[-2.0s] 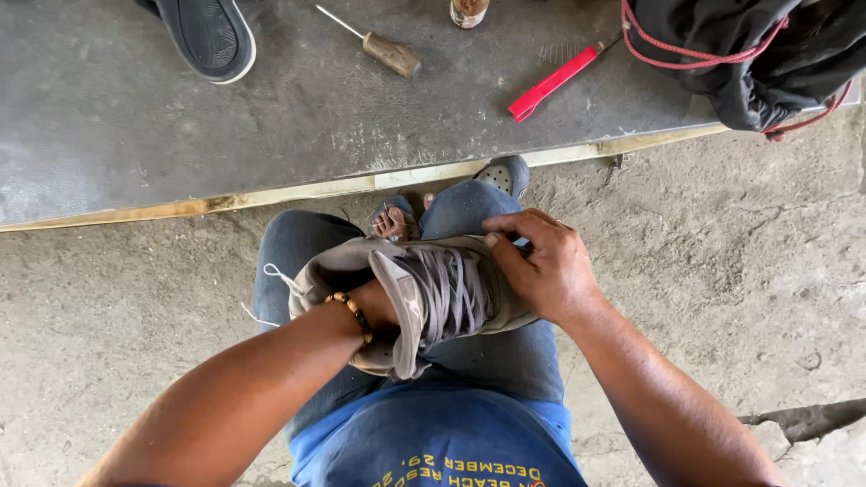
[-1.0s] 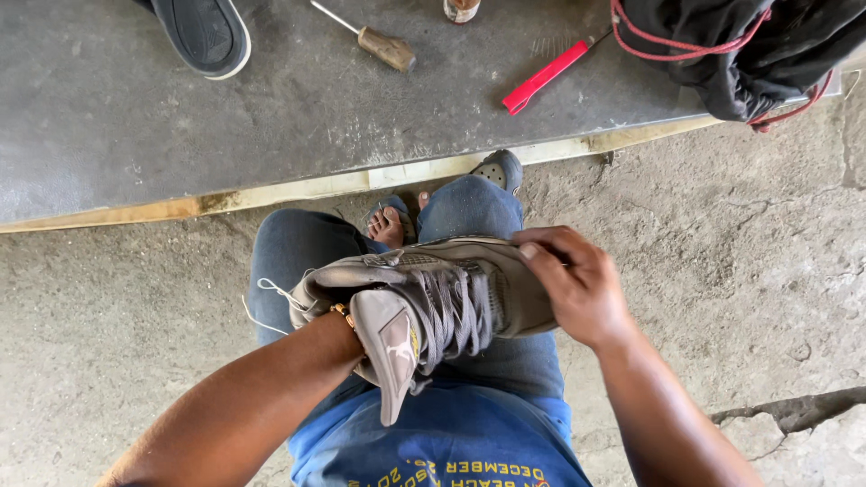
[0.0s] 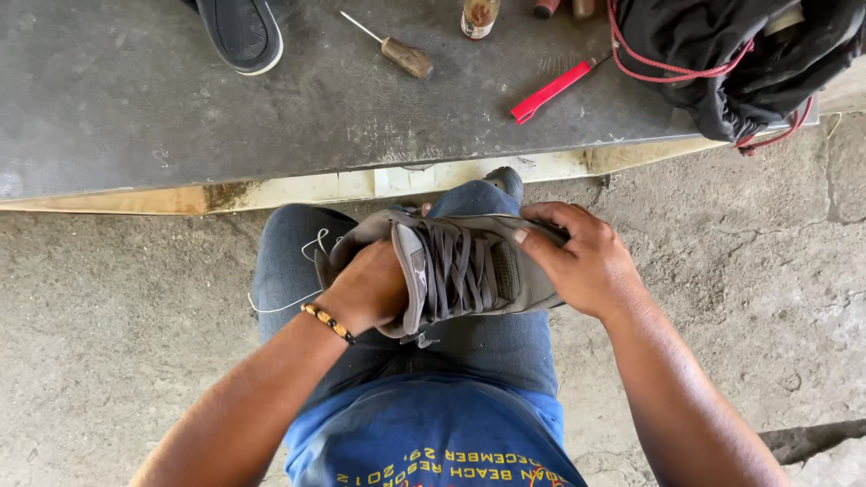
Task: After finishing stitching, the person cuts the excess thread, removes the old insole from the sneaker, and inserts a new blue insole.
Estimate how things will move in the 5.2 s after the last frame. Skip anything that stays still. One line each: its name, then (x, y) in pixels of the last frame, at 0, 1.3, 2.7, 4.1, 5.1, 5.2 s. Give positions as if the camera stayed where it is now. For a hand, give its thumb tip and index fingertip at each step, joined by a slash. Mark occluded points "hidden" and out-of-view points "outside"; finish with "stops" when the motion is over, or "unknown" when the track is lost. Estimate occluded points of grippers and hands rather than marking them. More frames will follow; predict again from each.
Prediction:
gray Jordan sneaker: (444, 268) (442, 270) (451, 280) (438, 300) (335, 323) (331, 331)
left hand: (381, 314)/(403, 304) (377, 305)/(399, 288) (373, 296)/(395, 274) (356, 320)/(378, 288) (288, 373)/(307, 321) (277, 384)/(296, 332)
right hand: (521, 240)/(524, 220) (515, 240)/(519, 218) (520, 261)/(525, 233) (518, 317)/(530, 269) (441, 356)/(458, 315) (438, 360)/(454, 316)

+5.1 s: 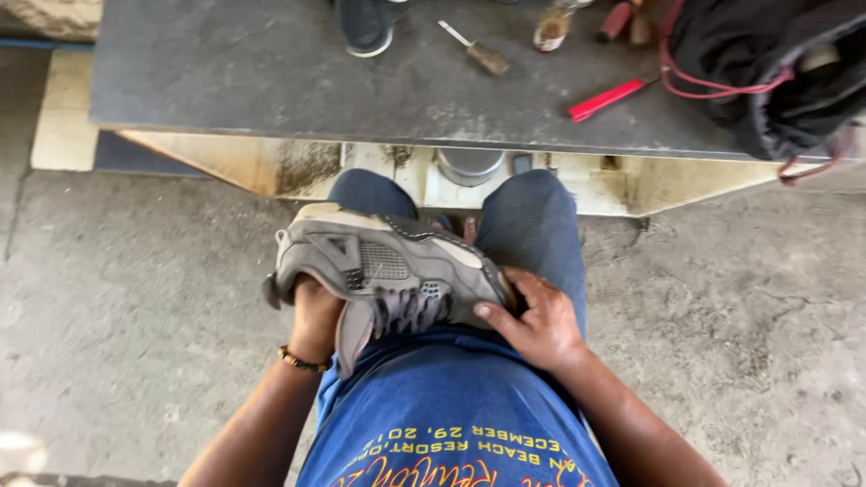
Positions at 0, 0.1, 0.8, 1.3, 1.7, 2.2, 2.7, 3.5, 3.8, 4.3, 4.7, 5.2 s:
gray Jordan sneaker: (390, 268) (385, 274) (374, 282) (439, 278) (480, 289) (477, 287) (429, 253) (469, 270) (489, 296) (460, 296) (451, 293) (456, 277)
left hand: (342, 304)/(365, 264) (330, 312)/(353, 273) (313, 272)/(336, 264) (433, 377)/(463, 308) (493, 339)/(522, 282) (477, 340)/(498, 290) (362, 243)/(383, 204) (424, 246)/(432, 238) (497, 287)/(494, 196) (448, 285)/(459, 235) (429, 272)/(445, 221) (431, 249)/(442, 214)
right hand: (480, 314)/(500, 280) (476, 317)/(496, 282) (464, 335)/(486, 296) (614, 275)/(556, 182) (570, 275)/(543, 194) (608, 280)/(550, 189) (482, 294)/(511, 203) (471, 364)/(561, 225) (468, 367)/(540, 232) (443, 373)/(497, 246) (432, 367)/(493, 234) (447, 355)/(514, 218)

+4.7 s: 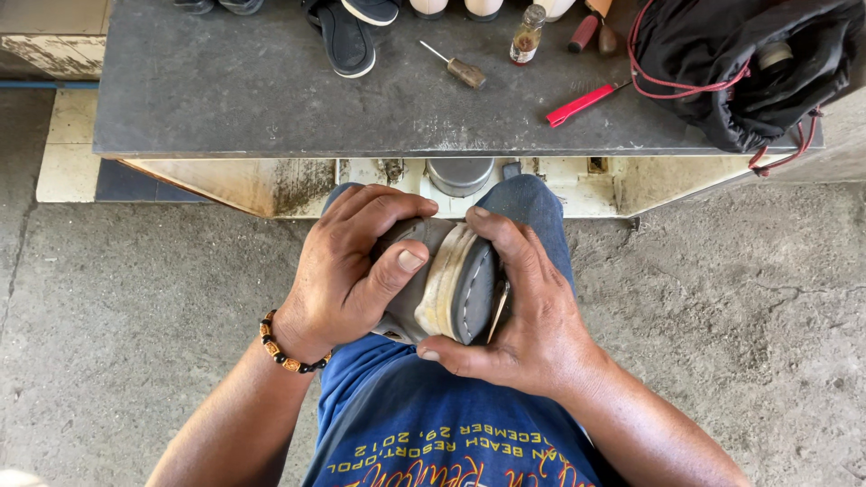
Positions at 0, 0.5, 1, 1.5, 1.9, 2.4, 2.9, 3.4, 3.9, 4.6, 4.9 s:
gray Jordan sneaker: (440, 284) (445, 270) (438, 263) (449, 270) (404, 256) (415, 240) (407, 246) stops
left hand: (416, 261)/(432, 218) (418, 241)/(429, 211) (415, 227)/(432, 200) (470, 255)/(465, 158) (392, 208)/(386, 163) (372, 187)/(382, 157) (329, 197)/(346, 203) (331, 203)/(348, 206) (328, 199)/(348, 198) stops
right hand: (427, 357)/(478, 229) (441, 347)/(498, 214) (429, 333)/(494, 199) (430, 343)/(489, 203) (426, 357)/(459, 232) (459, 341)/(483, 214) (435, 322)/(459, 224) (433, 327)/(459, 233) stops

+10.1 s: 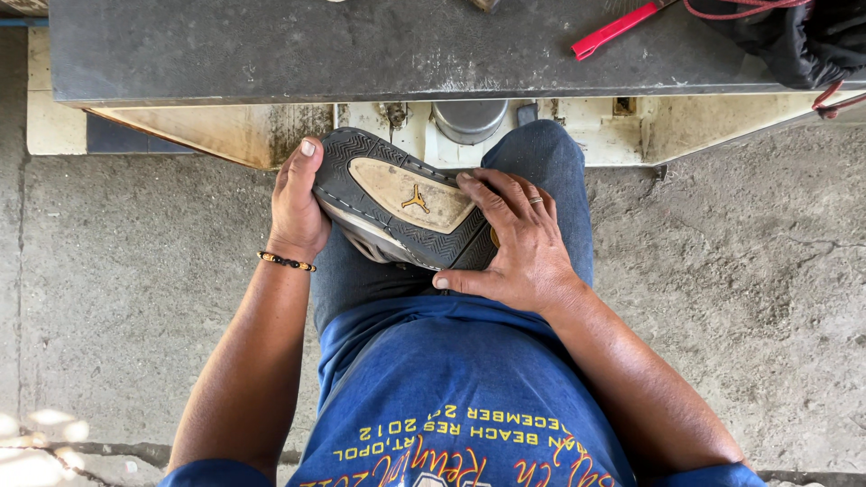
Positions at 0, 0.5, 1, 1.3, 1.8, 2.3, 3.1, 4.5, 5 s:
gray Jordan sneaker: (403, 204) (405, 204) (404, 204) (404, 205) (405, 205) (405, 204) (405, 204) (415, 221) (409, 237)
left hand: (309, 150)/(335, 142) (311, 147)/(338, 150) (311, 149)/(338, 148) (311, 149)/(337, 147) (309, 147)/(335, 146) (307, 146)/(334, 145) (306, 144)/(336, 141) (370, 203)/(361, 131) (370, 186)/(367, 121)
right hand: (434, 292)/(462, 185) (437, 292)/(465, 184) (438, 292)/(464, 184) (436, 292)/(465, 185) (435, 291)/(464, 184) (435, 292)/(464, 184) (435, 290)/(464, 186) (459, 294)/(470, 199) (477, 267)/(463, 205)

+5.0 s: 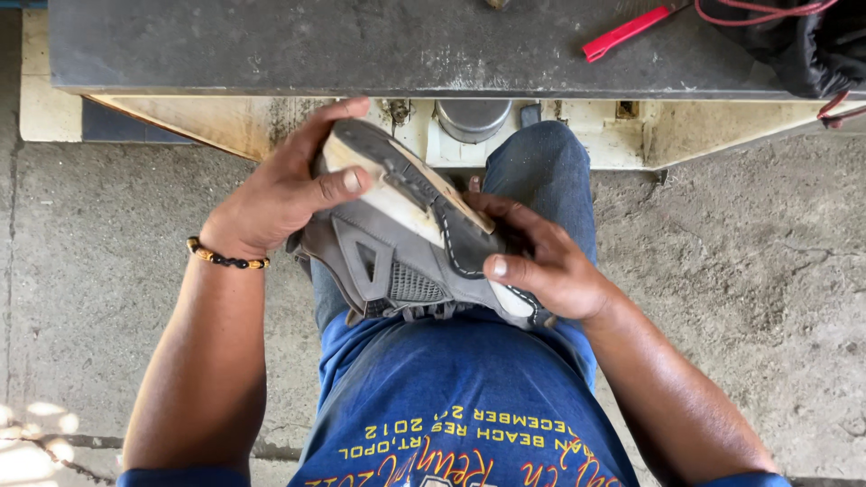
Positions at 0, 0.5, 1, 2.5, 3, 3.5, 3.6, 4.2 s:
gray Jordan sneaker: (413, 237) (412, 238) (414, 241) (412, 233) (411, 226) (389, 209) (389, 212) (407, 225)
left hand: (376, 185)/(373, 119) (380, 198)/(367, 122) (385, 199)/(370, 127) (419, 309)/(429, 283) (408, 257)/(427, 240) (361, 251)/(384, 200) (360, 244)/(380, 202) (287, 154)/(363, 144)
right hand: (481, 269)/(467, 205) (476, 270)/(456, 205) (480, 276)/(460, 209) (507, 262)/(469, 200) (493, 236)/(460, 190) (473, 303)/(475, 185) (470, 308)/(476, 188) (486, 279)/(502, 186)

